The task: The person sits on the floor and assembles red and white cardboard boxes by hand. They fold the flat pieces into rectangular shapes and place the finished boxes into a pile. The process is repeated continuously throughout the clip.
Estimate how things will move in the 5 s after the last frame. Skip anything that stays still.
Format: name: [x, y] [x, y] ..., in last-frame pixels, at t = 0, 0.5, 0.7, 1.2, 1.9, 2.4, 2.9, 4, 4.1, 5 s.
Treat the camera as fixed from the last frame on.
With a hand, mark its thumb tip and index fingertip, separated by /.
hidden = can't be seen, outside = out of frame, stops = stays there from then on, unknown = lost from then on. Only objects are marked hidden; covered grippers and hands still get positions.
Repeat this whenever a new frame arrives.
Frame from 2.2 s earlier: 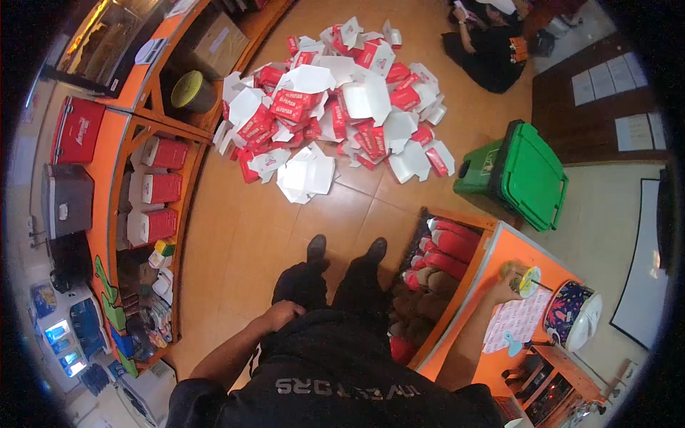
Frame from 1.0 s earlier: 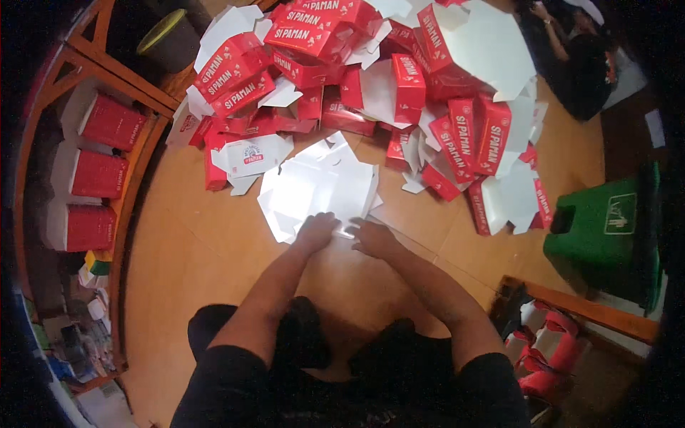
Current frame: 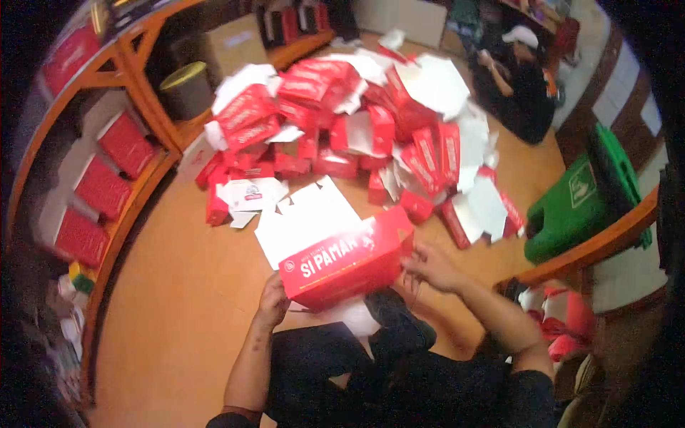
red and white cardboard box: [345, 260] [293, 296] [318, 311] [355, 284] [373, 289] [379, 298] [371, 276] [367, 274] [369, 269] [372, 274]
left hand: [287, 290]/[300, 266] [252, 314]/[243, 283] [279, 315]/[285, 312] [353, 281]/[357, 276] [358, 292]/[348, 283] [365, 291]/[355, 291] [345, 268]/[340, 280] [323, 256]/[302, 245] [324, 258]/[311, 249] [339, 266]/[339, 262]
right hand: [401, 261]/[395, 256] [339, 307]/[341, 300] [358, 319]/[362, 318] [378, 273]/[373, 272] [372, 285]/[376, 283] [370, 285]/[371, 280] [384, 257]/[388, 245] [397, 262]/[391, 261] [401, 257]/[402, 255] [396, 259]/[387, 262]

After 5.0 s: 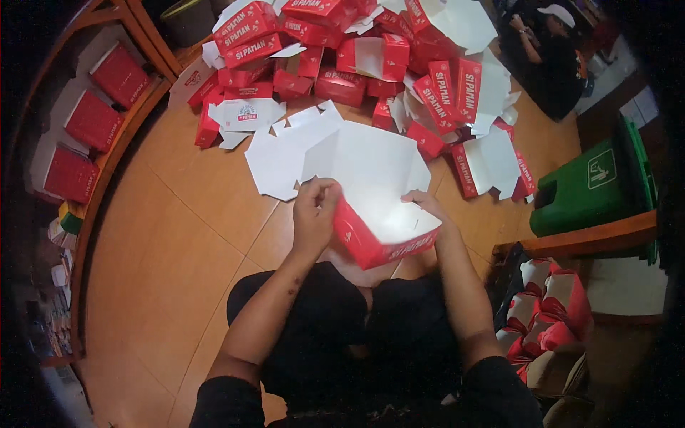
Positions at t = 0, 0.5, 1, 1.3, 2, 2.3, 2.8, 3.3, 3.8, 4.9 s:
red and white cardboard box: [375, 203] [383, 212] [341, 340] [325, 330] [341, 315] [342, 300] [395, 229] [476, 204] stops
red and white cardboard box: [287, 150] [287, 150] [287, 150] [287, 150] [287, 150] [287, 150] [287, 150] [287, 150] [304, 151] [323, 176]
left hand: [338, 189]/[339, 185] [362, 222]/[361, 206] [328, 386]/[328, 371] [310, 369]/[308, 358] [290, 375]/[268, 342] [287, 283]/[300, 275] [357, 207]/[360, 204] [320, 156]/[329, 153] [342, 166]/[346, 168] [307, 186]/[315, 187]
right hand: [403, 196]/[393, 199] [412, 200]/[402, 202] [352, 314]/[357, 292] [350, 313]/[348, 311] [379, 292]/[372, 296] [397, 278]/[378, 275] [437, 242]/[425, 234] [429, 216]/[438, 206] [338, 170]/[362, 160] [353, 199]/[350, 192]

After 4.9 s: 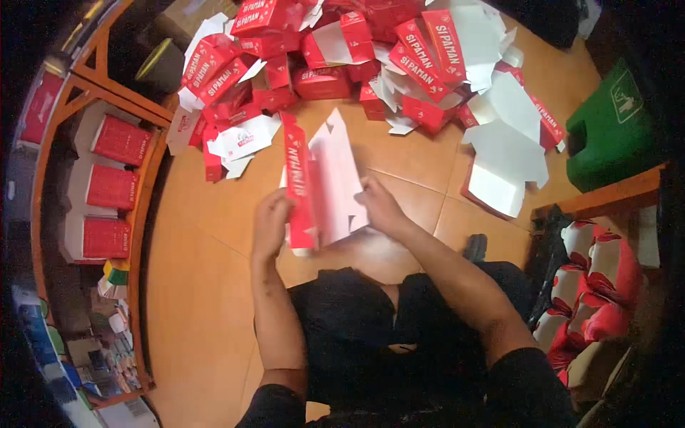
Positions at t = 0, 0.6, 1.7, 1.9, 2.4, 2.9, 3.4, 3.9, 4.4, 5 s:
red and white cardboard box: [321, 184] [327, 215] [356, 235] [366, 198] [358, 207] [371, 208] [361, 197] [369, 156] [366, 226] [381, 232]
left hand: [298, 204]/[308, 202] [360, 222]/[360, 195] [359, 218]/[355, 218] [334, 208]/[319, 186] [345, 198]/[332, 178] [364, 201]/[349, 184] [333, 192]/[335, 192] [289, 191]/[277, 180] [346, 203]/[347, 201] [376, 233]/[362, 224]
right hand: [350, 203]/[349, 195] [376, 207]/[373, 195] [380, 214]/[382, 206] [390, 184]/[393, 180] [384, 198]/[386, 192] [384, 199]/[389, 197] [397, 183]/[406, 155] [413, 175]/[413, 173] [388, 208]/[394, 207] [384, 226]/[389, 224]

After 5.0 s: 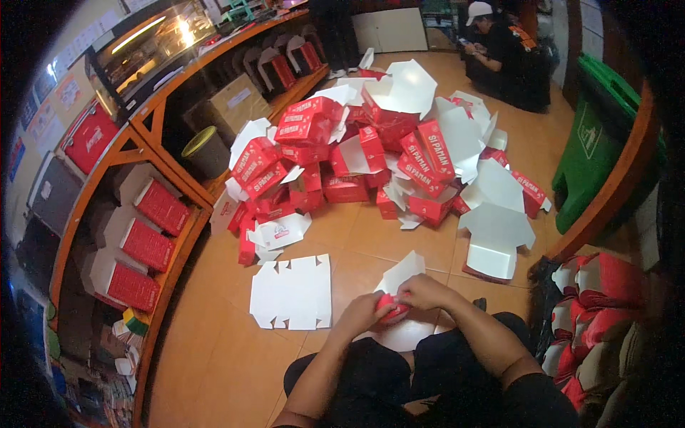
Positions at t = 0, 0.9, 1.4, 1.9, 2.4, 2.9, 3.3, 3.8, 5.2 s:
red and white cardboard box: [396, 303] [387, 288] [384, 285] [383, 291] [358, 209] stops
red and white cardboard box: [291, 292] [291, 292] [291, 292] [291, 292] [291, 292] [289, 291] [355, 295] [366, 292] [390, 293]
left hand: [392, 304]/[381, 299] [373, 283]/[368, 294] [369, 281]/[365, 292] [375, 283]/[372, 291] [337, 273]/[317, 261] [324, 306]/[313, 302] [359, 302]/[361, 292] [361, 300]/[365, 289] [385, 302]/[386, 295]
right hand: [399, 299]/[402, 298] [398, 262]/[396, 259] [392, 272]/[389, 261] [387, 283]/[386, 276] [412, 248]/[411, 243] [382, 283]/[381, 282] [362, 296]/[358, 288] [375, 294]/[374, 286] [417, 270]/[416, 269]

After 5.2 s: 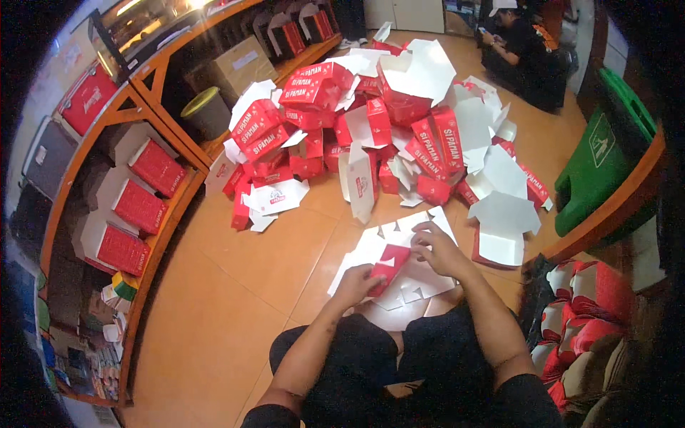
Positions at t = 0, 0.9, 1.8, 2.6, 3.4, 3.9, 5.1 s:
red and white cardboard box: [387, 270] [381, 281] [374, 254] [359, 235] [374, 283] [372, 287] [370, 287]
left hand: [380, 278]/[382, 271] [378, 273]/[379, 275] [358, 249]/[350, 232] [312, 245]/[318, 242] [362, 261]/[363, 263] [373, 274]/[358, 270] [365, 294]/[358, 301]
right hand: [417, 248]/[416, 247] [387, 274]/[387, 264] [391, 252]/[393, 246] [410, 236]/[427, 209] [398, 266]/[400, 271] [384, 281]/[393, 286] [385, 267]/[386, 263]

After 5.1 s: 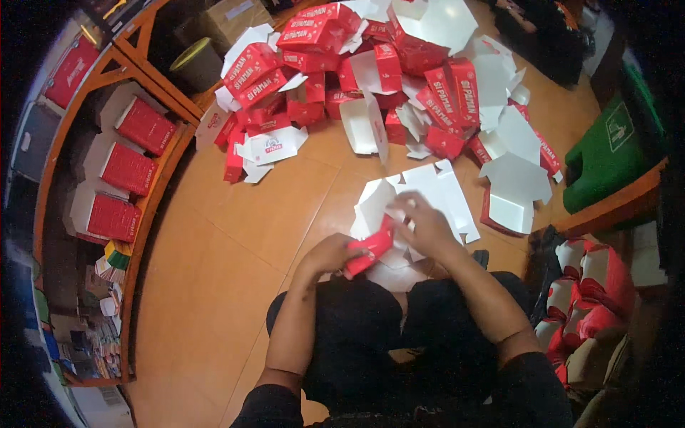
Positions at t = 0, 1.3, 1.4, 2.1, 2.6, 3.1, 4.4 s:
red and white cardboard box: [374, 244] [369, 244] [366, 245] [304, 153] stops
red and white cardboard box: [437, 198] [437, 198] [437, 198] [402, 215] [383, 220] [393, 212] [385, 215]
left hand: [368, 252]/[360, 259] [370, 244]/[360, 248] [368, 244]/[357, 246] [371, 223]/[359, 209] [399, 228]/[394, 231] [359, 215]/[371, 212] [370, 212]/[373, 216]
right hand: [393, 223]/[393, 218] [377, 235]/[375, 229] [378, 239]/[374, 227] [441, 217]/[456, 208] [400, 215]/[399, 223] [428, 208]/[432, 199] [404, 196]/[407, 192]

